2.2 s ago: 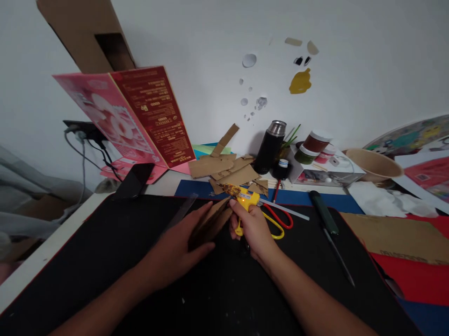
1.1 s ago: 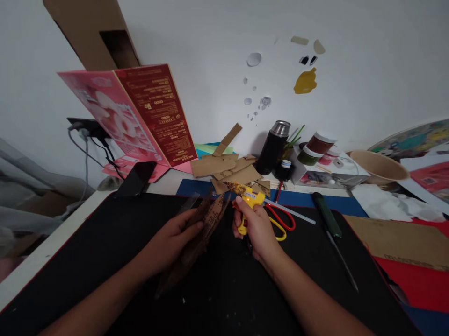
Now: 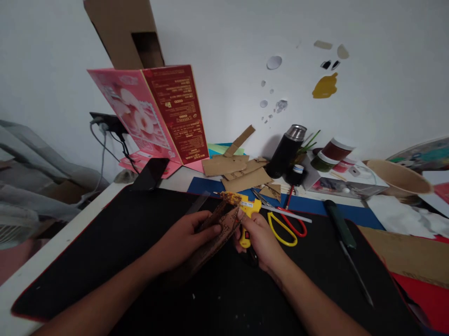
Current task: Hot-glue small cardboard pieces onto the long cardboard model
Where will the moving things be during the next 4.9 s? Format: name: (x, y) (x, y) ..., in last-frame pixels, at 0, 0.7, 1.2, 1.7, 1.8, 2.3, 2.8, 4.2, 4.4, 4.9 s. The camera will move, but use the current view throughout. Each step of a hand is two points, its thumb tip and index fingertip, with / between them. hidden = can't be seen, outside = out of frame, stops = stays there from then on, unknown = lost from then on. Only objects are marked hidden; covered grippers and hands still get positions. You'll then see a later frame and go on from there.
long cardboard model: (202, 252) (194, 256) (194, 259) (191, 261) (192, 261) (188, 254) (183, 242) (185, 233) (186, 232) (190, 235)
yellow hot glue gun: (246, 207) (239, 210) (232, 214) (230, 214) (230, 214) (244, 207) (242, 208) (244, 209) (244, 209) (248, 204)
left hand: (225, 226)/(226, 228) (223, 229)/(219, 241) (224, 229)/(227, 239) (222, 229)/(226, 236) (221, 228)/(225, 235) (215, 224)/(220, 225) (208, 212)/(209, 215) (201, 211)/(201, 213) (201, 211)/(200, 213) (204, 216)/(204, 218)
right hand: (236, 207)/(236, 238) (231, 212)/(231, 240) (222, 218)/(227, 246) (221, 218)/(227, 248) (221, 218)/(227, 248) (234, 206)/(233, 232) (234, 208)/(232, 230) (233, 212)/(229, 227) (233, 212)/(228, 226) (240, 203)/(232, 217)

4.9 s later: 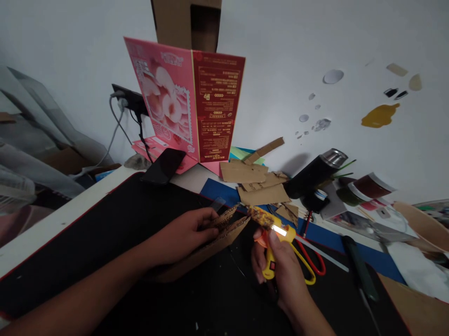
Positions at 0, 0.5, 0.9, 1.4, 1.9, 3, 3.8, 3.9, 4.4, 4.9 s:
long cardboard model: (203, 250) (203, 239) (202, 245) (208, 229) (193, 243) hidden (217, 261) (219, 262) (222, 260) (222, 259)
yellow hot glue gun: (276, 230) (277, 229) (277, 231) (274, 231) (271, 230) (273, 233) (262, 239) (260, 241) stops
left hand: (222, 232)/(220, 232) (221, 220)/(220, 220) (221, 223)/(220, 228) (217, 211)/(222, 207) (209, 206)/(215, 207) unknown
right hand: (268, 228)/(252, 239) (271, 227)/(253, 238) (270, 228)/(253, 242) (268, 231)/(253, 243) (266, 231)/(251, 247) (262, 233)/(250, 250) (249, 243)/(241, 246) (248, 242)/(238, 242) (246, 243)/(239, 240) (248, 243)/(246, 248)

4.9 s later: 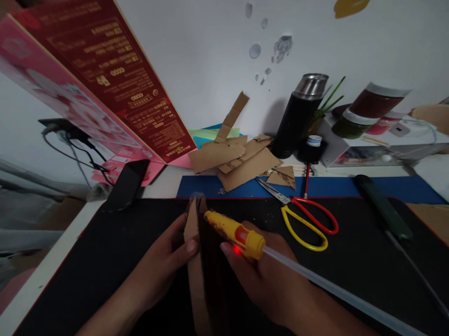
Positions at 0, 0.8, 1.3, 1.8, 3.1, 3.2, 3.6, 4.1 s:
yellow hot glue gun: (236, 234) (236, 234) (237, 232) (239, 231) (244, 222) stops
right hand: (223, 243)/(224, 248) (224, 242)/(228, 249) (225, 239)/(227, 246) (225, 238)/(225, 241) (232, 229)/(227, 234) (232, 229)/(227, 234) (233, 228)/(227, 231) (234, 226)/(228, 226)

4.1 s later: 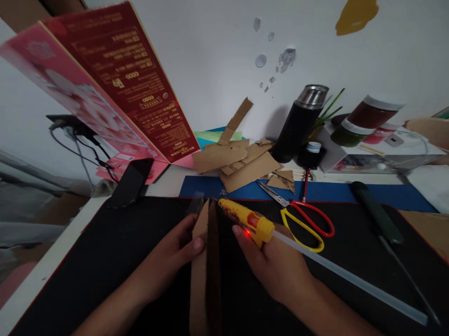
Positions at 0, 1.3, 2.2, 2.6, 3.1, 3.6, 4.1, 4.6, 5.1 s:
long cardboard model: (206, 267) (205, 268) (204, 265) (204, 265) (205, 266) (205, 266) (189, 266) (176, 270) (174, 281)
yellow hot glue gun: (248, 220) (248, 220) (242, 225) (240, 228) (240, 228) (243, 224) (240, 224) (237, 225) (218, 249)
left hand: (204, 235)/(212, 215) (204, 238)/(211, 215) (202, 232)/(211, 214) (201, 231)/(210, 212) (200, 230)/(210, 213) (201, 232)/(209, 214) (184, 224)/(197, 212) (163, 213)/(186, 212) (166, 222)/(193, 218)
right hand: (236, 225)/(229, 226) (237, 225)/(229, 224) (231, 232)/(229, 238) (229, 234)/(228, 239) (229, 234)/(227, 235) (232, 231)/(229, 237) unknown

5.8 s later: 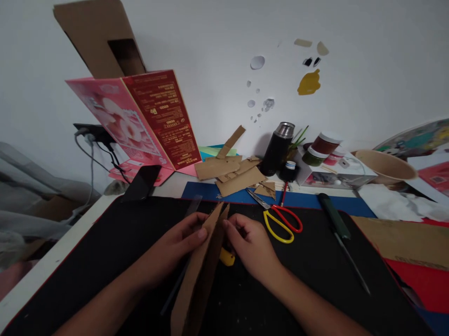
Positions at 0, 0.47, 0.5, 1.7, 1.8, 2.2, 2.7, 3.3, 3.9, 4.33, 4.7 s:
long cardboard model: (201, 269) (201, 262) (203, 259) (214, 252) (213, 254) (212, 254) (212, 256) (210, 258) (213, 256) (212, 254) (211, 253)
left hand: (211, 228)/(217, 225) (212, 228)/(217, 217) (214, 229)/(217, 215) (230, 205)/(228, 205) (229, 205)/(228, 205) (226, 203)/(226, 203) (224, 207)/(225, 207) (226, 204)/(225, 207) (228, 204)/(227, 205) stops
right hand: (222, 221)/(227, 238) (226, 221)/(235, 236) (227, 220)/(236, 235) (237, 207)/(241, 213) (237, 207)/(240, 213) (235, 208)/(238, 213) (234, 211)/(236, 216) (233, 214)/(234, 218) (238, 205)/(241, 211) stops

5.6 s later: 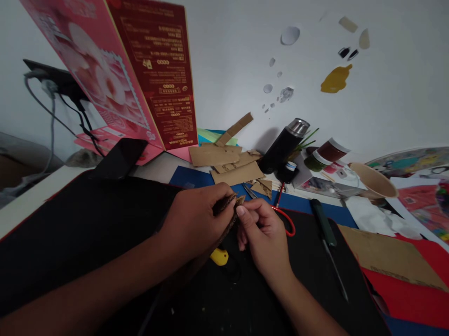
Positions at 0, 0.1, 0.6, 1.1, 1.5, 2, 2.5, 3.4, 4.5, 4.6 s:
long cardboard model: (201, 259) (201, 260) (195, 262) (191, 265) (190, 267) (188, 267) (187, 266) (174, 263) stops
left hand: (232, 200)/(228, 209) (231, 201)/(229, 209) (230, 202)/(228, 212) (229, 203)/(227, 212) (228, 203)/(226, 213) (227, 204)/(225, 214) (229, 206)/(226, 215) (224, 212)/(219, 220) (230, 213)/(228, 220) (231, 213)/(227, 220)
right hand: (238, 205)/(241, 214) (238, 205)/(241, 214) (235, 209)/(238, 216) (235, 211)/(236, 218) (233, 211)/(234, 219) (233, 212)/(235, 221) (232, 212)/(236, 223) (227, 216)/(233, 228) stops

